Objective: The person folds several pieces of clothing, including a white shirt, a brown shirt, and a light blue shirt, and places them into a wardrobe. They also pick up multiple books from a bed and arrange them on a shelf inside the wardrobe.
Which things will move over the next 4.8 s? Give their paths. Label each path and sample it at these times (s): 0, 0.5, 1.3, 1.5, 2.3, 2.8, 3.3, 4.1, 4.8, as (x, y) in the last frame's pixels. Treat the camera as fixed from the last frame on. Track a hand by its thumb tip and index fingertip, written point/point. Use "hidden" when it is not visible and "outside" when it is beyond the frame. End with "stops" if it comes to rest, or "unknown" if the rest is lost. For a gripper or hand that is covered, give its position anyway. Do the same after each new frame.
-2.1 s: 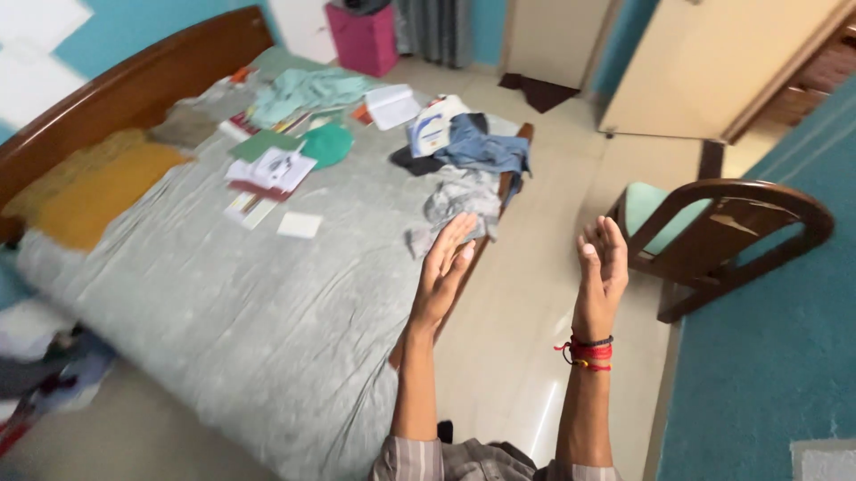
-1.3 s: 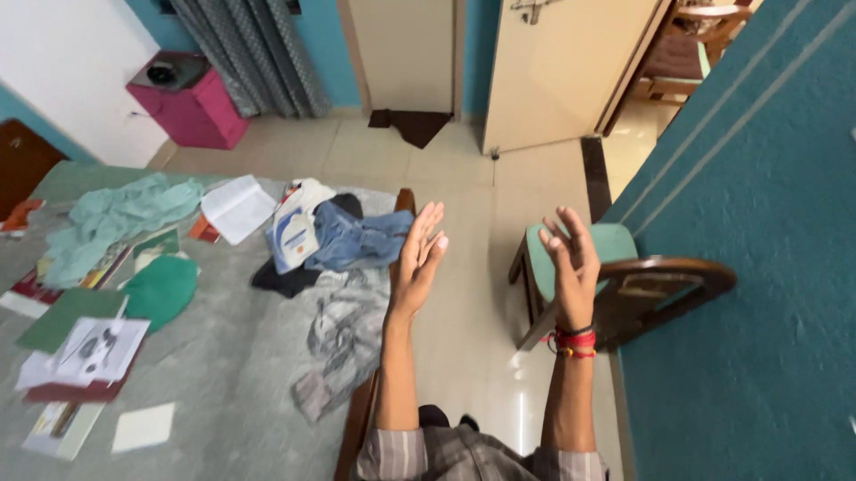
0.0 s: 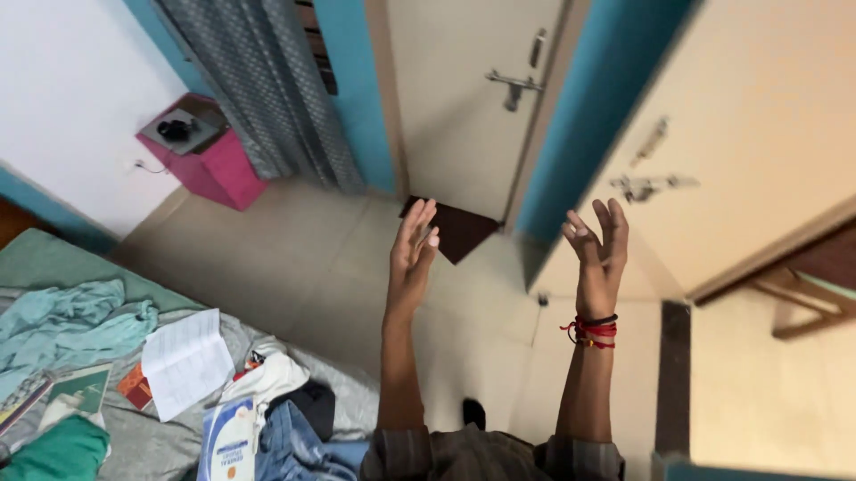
blue and white General Studies book: (227, 444) (227, 444) (227, 444) (227, 444) (227, 444) (227, 444) (305, 368) (317, 381) (350, 414)
left hand: (435, 237)/(420, 201) (393, 50)/(360, 34) outside outside (204, 89)/(198, 115) (286, 230)/(292, 249) (287, 310)/(297, 322) (272, 307)/(280, 319) (306, 208)/(332, 227)
right hand: (584, 232)/(610, 203) (489, 10)/outside outside outside (129, 78)/(99, 96) (163, 240)/(157, 263) (221, 300)/(211, 325) (258, 314)/(266, 328) (250, 247)/(245, 288)

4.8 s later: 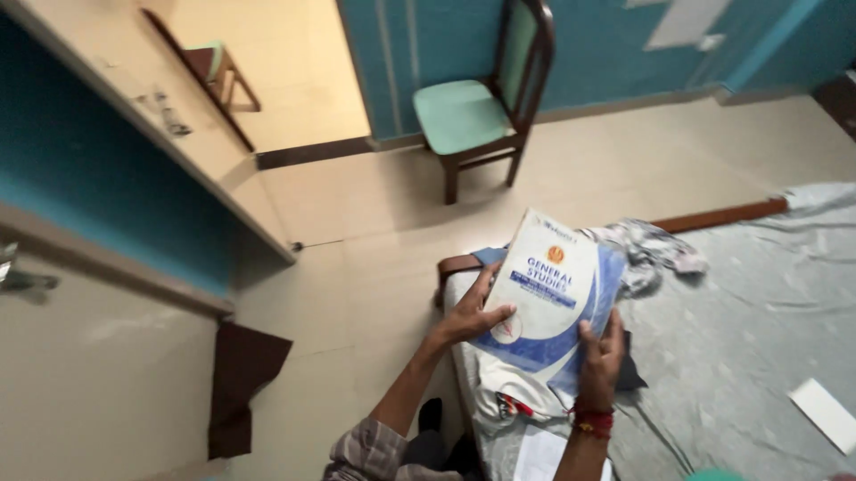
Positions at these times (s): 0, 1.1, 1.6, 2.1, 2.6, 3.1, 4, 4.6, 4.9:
blue and white General Studies book: (548, 299) (386, 100) (443, 22) outside (575, 9) (683, 4) outside outside outside
left hand: (513, 308)/(509, 268) (305, 68)/(301, 30) outside outside outside outside outside outside outside
right hand: (584, 323)/(606, 300) (380, 60)/(373, 34) outside outside outside outside outside outside outside

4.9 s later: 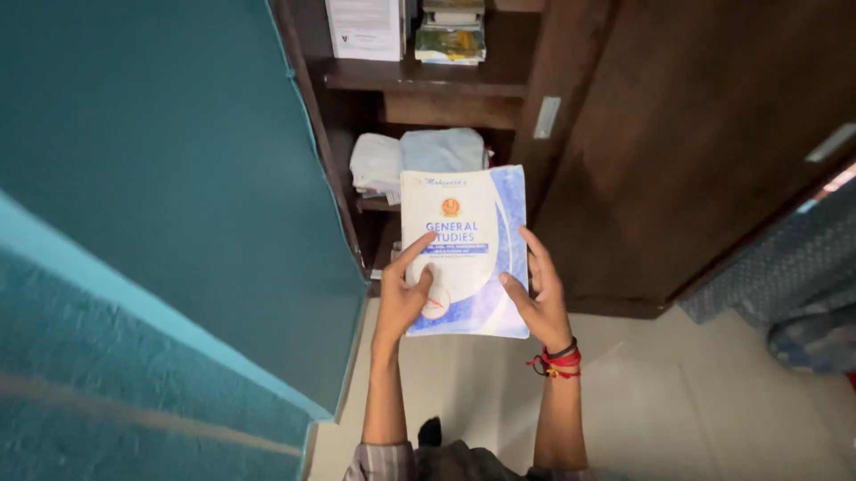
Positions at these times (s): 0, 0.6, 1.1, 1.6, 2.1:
blue and white General Studies book: (465, 251) (460, 123) (467, 34) outside outside
left hand: (430, 269)/(434, 235) (436, 137)/(433, 104) (433, 61)/(436, 45) (444, 23)/(435, 4) (445, 6)/outside
right hand: (501, 275)/(521, 229) (493, 150)/(493, 135) (491, 59)/(492, 51) (480, 21)/(483, 9) (477, 16)/(484, 2)

